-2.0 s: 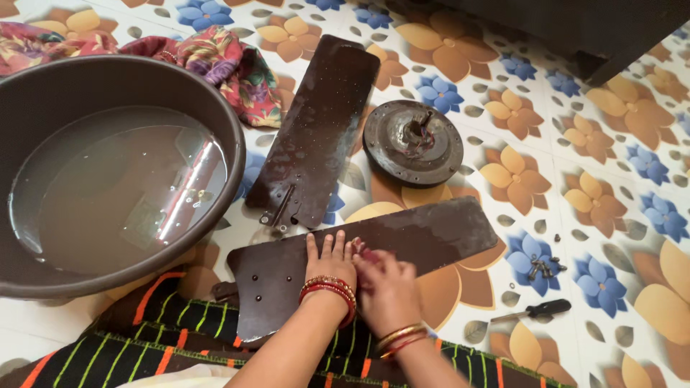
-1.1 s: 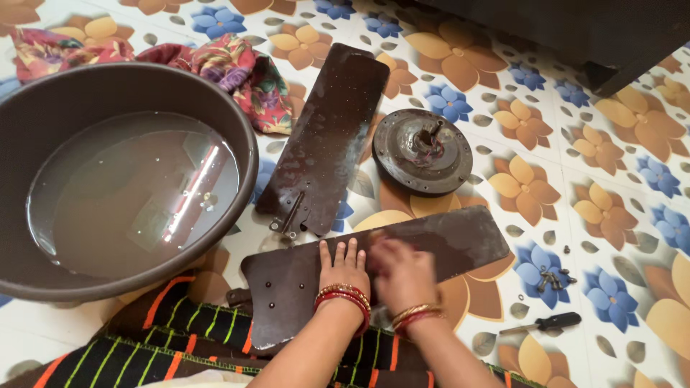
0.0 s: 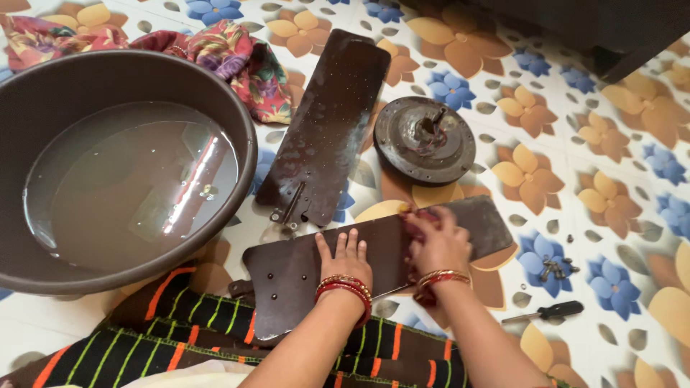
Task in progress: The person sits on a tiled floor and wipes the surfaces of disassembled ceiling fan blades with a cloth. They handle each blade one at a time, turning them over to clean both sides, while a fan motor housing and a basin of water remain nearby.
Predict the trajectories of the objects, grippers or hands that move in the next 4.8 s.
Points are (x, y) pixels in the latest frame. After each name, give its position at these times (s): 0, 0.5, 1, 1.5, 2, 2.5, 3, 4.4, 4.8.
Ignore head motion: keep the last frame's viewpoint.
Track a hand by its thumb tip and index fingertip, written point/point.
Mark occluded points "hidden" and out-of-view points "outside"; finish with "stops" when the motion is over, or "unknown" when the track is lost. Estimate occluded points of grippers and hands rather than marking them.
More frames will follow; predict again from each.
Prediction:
dark brown fan blade: (374, 257) (352, 274) (355, 267) (355, 270) (357, 270) (360, 273) (357, 274) (371, 272) (373, 269)
maroon and yellow patterned cloth: (420, 235) (420, 255) (465, 240) (489, 241) (500, 240) (497, 250) (414, 235) (453, 231) (483, 219)
left hand: (355, 275)/(359, 242) (364, 270)/(361, 246) (368, 267)/(370, 239) (366, 270)/(368, 241) (369, 268)/(370, 242) (379, 298)/(377, 242) (380, 259)/(377, 234) (390, 265)/(387, 236) (388, 265)/(386, 236)
right hand: (414, 251)/(407, 227) (424, 253)/(440, 227) (447, 251)/(448, 234) (470, 251)/(470, 236) (484, 246)/(482, 236) (496, 246)/(497, 230) (420, 250)/(415, 233) (453, 241)/(448, 229) (471, 229)/(474, 216)

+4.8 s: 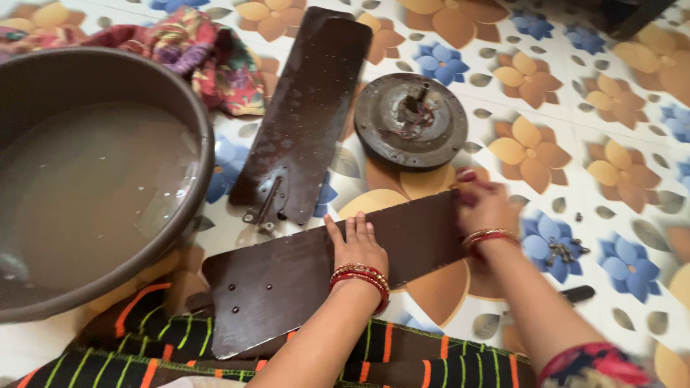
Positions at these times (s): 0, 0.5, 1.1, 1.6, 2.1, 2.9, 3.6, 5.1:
maroon and yellow patterned cloth: (470, 194) (490, 198) (440, 229) (416, 207) (400, 211) (467, 203) (424, 223) (408, 233)
right hand: (458, 206)/(460, 191) (475, 203)/(479, 185) (467, 218)/(462, 202) (418, 230)/(412, 205) (413, 240)/(409, 209) (424, 220)/(450, 199) (422, 235)/(429, 206) (405, 248)/(406, 217)

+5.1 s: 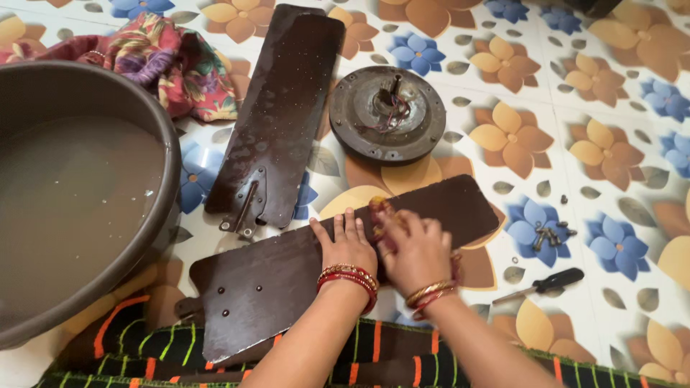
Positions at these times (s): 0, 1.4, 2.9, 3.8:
dark brown fan blade: (343, 260) (349, 252) (482, 289) (382, 274)
maroon and yellow patterned cloth: (390, 226) (486, 271) (548, 348) (426, 365)
left hand: (362, 254)/(354, 214) (281, 243)/(242, 223) (325, 250)/(348, 223) (196, 238)/(202, 227)
right hand: (388, 241)/(387, 210) (503, 226)/(459, 225) (602, 309)/(556, 279) (418, 358)/(431, 286)

